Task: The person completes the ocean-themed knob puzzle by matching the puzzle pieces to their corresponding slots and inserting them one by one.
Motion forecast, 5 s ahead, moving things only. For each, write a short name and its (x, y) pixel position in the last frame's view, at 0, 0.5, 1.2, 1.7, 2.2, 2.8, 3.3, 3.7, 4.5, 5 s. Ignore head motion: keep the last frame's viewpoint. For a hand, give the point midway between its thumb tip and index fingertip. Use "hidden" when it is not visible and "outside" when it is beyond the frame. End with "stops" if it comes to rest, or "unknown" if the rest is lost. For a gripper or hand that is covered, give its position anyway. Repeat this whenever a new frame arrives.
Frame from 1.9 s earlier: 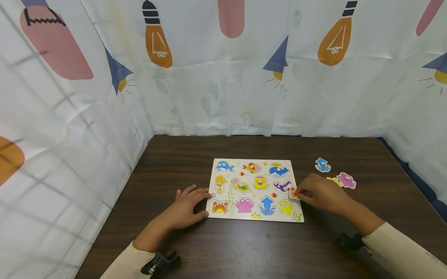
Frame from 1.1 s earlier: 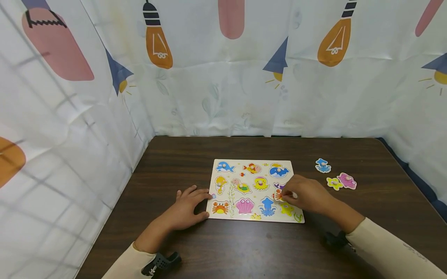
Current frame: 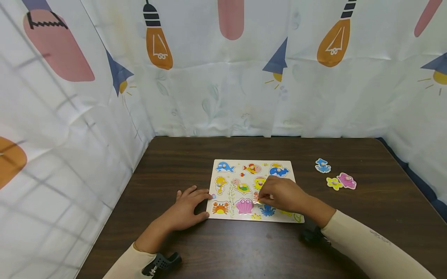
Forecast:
orange crab puzzle piece: (257, 198) (247, 200) (236, 203) (228, 205) (222, 207) stops
right hand: (254, 205) (244, 206) (232, 208) (223, 209) (217, 210) (212, 211) (212, 212) (214, 211) (244, 201) (264, 197)

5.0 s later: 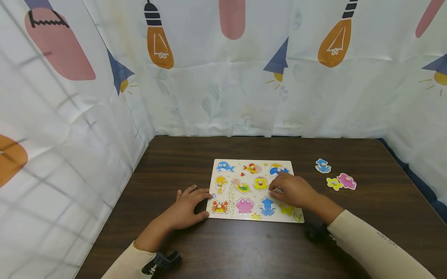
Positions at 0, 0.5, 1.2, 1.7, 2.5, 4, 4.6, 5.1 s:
pink sea creature puzzle piece: (347, 181) (347, 181) (347, 181) (347, 181) (343, 179) (317, 183) (298, 188) (287, 193)
right hand: (264, 197) (289, 191) (310, 185) (325, 182) (340, 181) (315, 186) (295, 192) (283, 197)

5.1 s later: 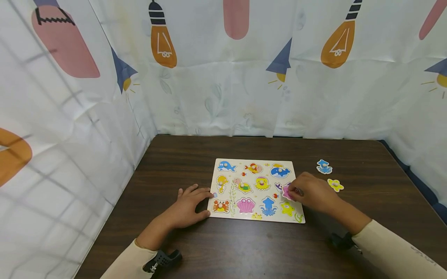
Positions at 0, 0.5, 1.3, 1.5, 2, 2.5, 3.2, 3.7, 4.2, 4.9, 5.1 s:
pink sea creature puzzle piece: (288, 192) (277, 197) (260, 201) (256, 201) (249, 203) (245, 205) stops
right hand: (284, 197) (272, 202) (254, 205) (251, 205) (244, 206) (239, 207) (236, 209) (238, 209) (249, 205) (274, 197) (281, 194)

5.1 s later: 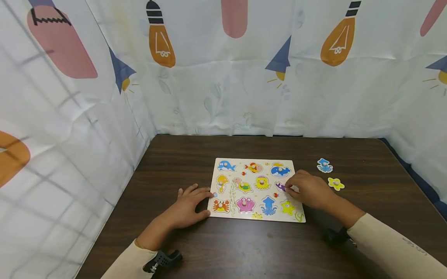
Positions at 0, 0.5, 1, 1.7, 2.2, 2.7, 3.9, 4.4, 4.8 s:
blue squid puzzle piece: (325, 166) (325, 166) (325, 166) (324, 165) (323, 166) (323, 166) (311, 176) (303, 182) (296, 187)
right hand: (281, 194) (295, 186) (310, 176) (317, 168) (317, 166) (320, 166) (309, 178) (299, 185) (292, 190)

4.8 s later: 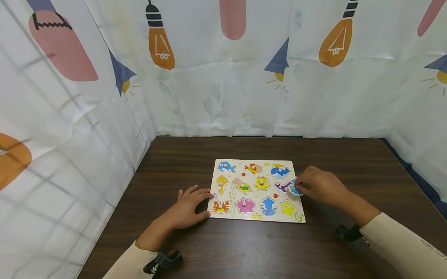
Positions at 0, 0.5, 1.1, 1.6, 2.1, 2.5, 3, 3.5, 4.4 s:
blue squid puzzle piece: (295, 188) (286, 196) (277, 201) (271, 205) stops
right hand: (292, 191) (282, 198) (273, 204) (267, 207) (263, 210) (261, 211) (261, 211) (271, 208) (302, 195)

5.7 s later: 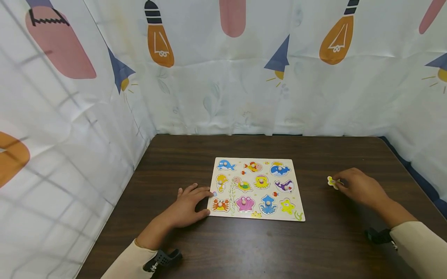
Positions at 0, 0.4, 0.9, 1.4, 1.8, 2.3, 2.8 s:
yellow starfish puzzle piece: (333, 182) (333, 182) (323, 187) (311, 191) (302, 196) (294, 203) (286, 205)
right hand: (330, 186) (330, 187) (320, 191) (309, 196) (300, 202) (290, 208) (283, 211)

